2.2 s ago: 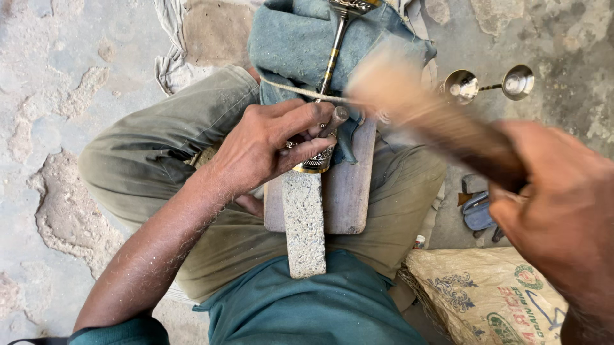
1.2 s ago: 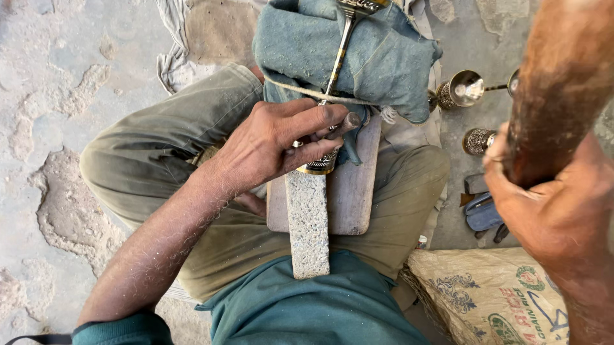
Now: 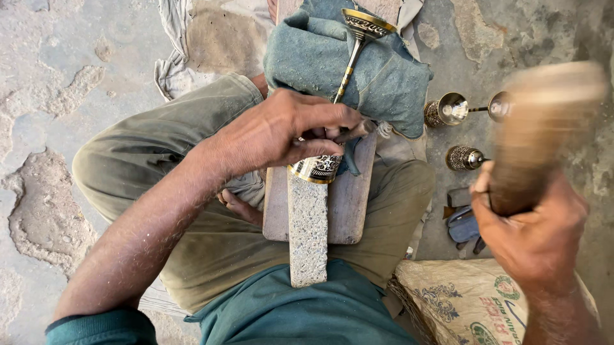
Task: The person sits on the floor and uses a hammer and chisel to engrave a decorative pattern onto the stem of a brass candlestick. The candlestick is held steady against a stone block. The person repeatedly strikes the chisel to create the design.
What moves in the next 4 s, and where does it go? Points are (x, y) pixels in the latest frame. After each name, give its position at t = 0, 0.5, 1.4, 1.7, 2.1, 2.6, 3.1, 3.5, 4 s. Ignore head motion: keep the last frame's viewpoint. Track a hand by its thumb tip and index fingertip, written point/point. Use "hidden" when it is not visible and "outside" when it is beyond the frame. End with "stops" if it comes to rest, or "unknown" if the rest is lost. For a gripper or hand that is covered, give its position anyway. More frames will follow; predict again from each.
wooden mallet stick: (532, 144) (438, 139) (472, 93) (503, 75) (557, 75) (569, 86) (542, 62) (509, 86) (447, 112)
small steel chisel: (353, 133) (350, 130) (346, 118) (344, 117) (343, 115) (341, 110) (339, 112) (333, 118) (331, 127)
left hand: (340, 156)/(358, 118) (343, 153)/(360, 112) (342, 145)/(354, 99) (341, 143)/(352, 98) (337, 143)/(346, 98) (335, 142)/(345, 95) (335, 142)/(343, 96) (332, 146)/(329, 115) (327, 150)/(337, 118)
right hand: (473, 189)/(484, 167) (473, 169)/(478, 136) (482, 157)/(491, 129) (481, 140)/(496, 105) (481, 149)/(499, 108) (495, 136)/(516, 100) (475, 142)/(482, 98) (474, 157)/(492, 120) (477, 175)/(491, 173)

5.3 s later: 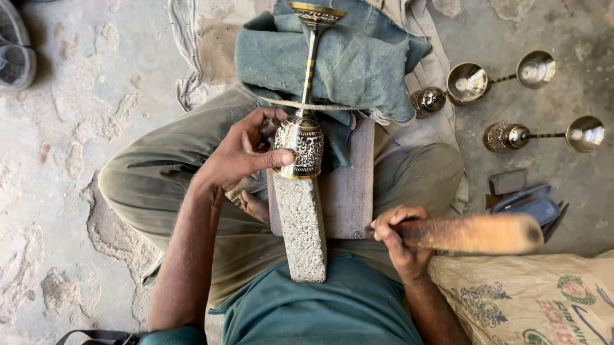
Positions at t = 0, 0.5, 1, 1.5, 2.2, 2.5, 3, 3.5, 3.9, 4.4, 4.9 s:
wooden mallet stick: (460, 234) (433, 208) (433, 171) (444, 112) (409, 114) (423, 87) (407, 115) (403, 95) (408, 107) (414, 90) (436, 71)
small steel chisel: (268, 129) (224, 130) (328, 99) (301, 102) (300, 103) (299, 101) (304, 107) (307, 101) (306, 102) (303, 105) (264, 93)
left hand: (293, 158)/(288, 116) (226, 140)/(229, 124) (322, 128)/(324, 101) (319, 128)/(294, 113) (311, 127)/(302, 96) (309, 126)/(301, 94) (309, 125)/(305, 91) (311, 123)/(310, 87) (312, 123)/(309, 90) (313, 126)/(299, 114) (299, 108)/(286, 95)
right hand: (386, 221)/(399, 216) (368, 211)/(380, 204) (371, 201)/(382, 191) (435, 177)/(457, 137) (451, 157)/(458, 97) (449, 150)/(463, 97) (439, 147)/(448, 86) (448, 152)/(457, 99) (450, 157)/(460, 103) (455, 159)/(468, 120) (465, 135)/(490, 107)

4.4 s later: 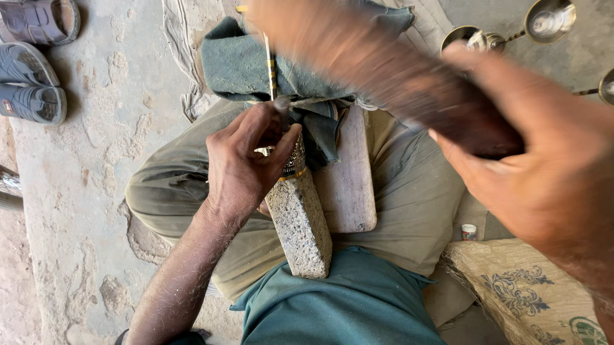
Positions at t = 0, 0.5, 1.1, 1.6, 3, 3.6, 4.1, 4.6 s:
wooden mallet stick: (393, 72) (415, 45) (478, 152) (432, 159) (486, 117) (569, 103) (530, 94) (476, 132)
small steel chisel: (282, 111) (233, 111) (342, 110) (343, 131) (345, 129) (350, 123) (341, 124) (337, 129)
left hand: (297, 130)/(279, 121) (272, 117)/(256, 108) (325, 137)/(339, 100) (328, 150)/(364, 106) (334, 151)/(362, 108) (329, 149)/(356, 104) (324, 151)/(351, 104) (321, 150)/(344, 101)
right hand: (457, 142)/(463, 95) (464, 112)/(487, 74) (416, 215)/(433, 176) (427, 207)/(444, 195) (452, 176)/(468, 149) (468, 175)/(482, 143) (473, 171)/(477, 137) (470, 186)/(483, 153)

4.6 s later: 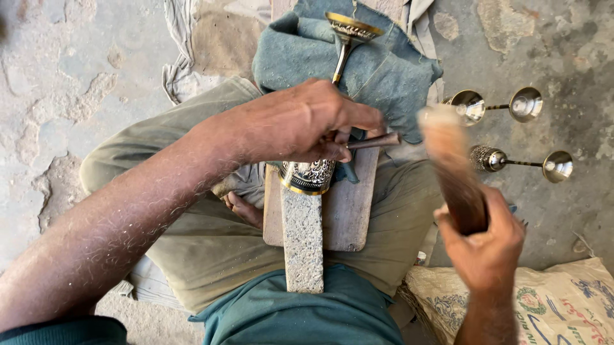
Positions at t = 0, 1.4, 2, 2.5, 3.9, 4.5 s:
wooden mallet stick: (455, 172) (523, 165) (465, 163) (503, 153) (557, 234) (499, 94)
small steel chisel: (370, 143) (368, 137) (366, 135) (363, 133) (334, 106) (290, 134)
left hand: (347, 158)/(386, 120) (345, 157)/(379, 121) (349, 155)/(377, 118) (348, 154)/(371, 119) (328, 146)/(334, 108) (314, 156)/(289, 141)
right hand: (441, 213)/(459, 189) (448, 208)/(464, 203) (448, 210)/(473, 204) (463, 202)/(482, 187) (445, 218)/(470, 211) (448, 192)/(464, 153)

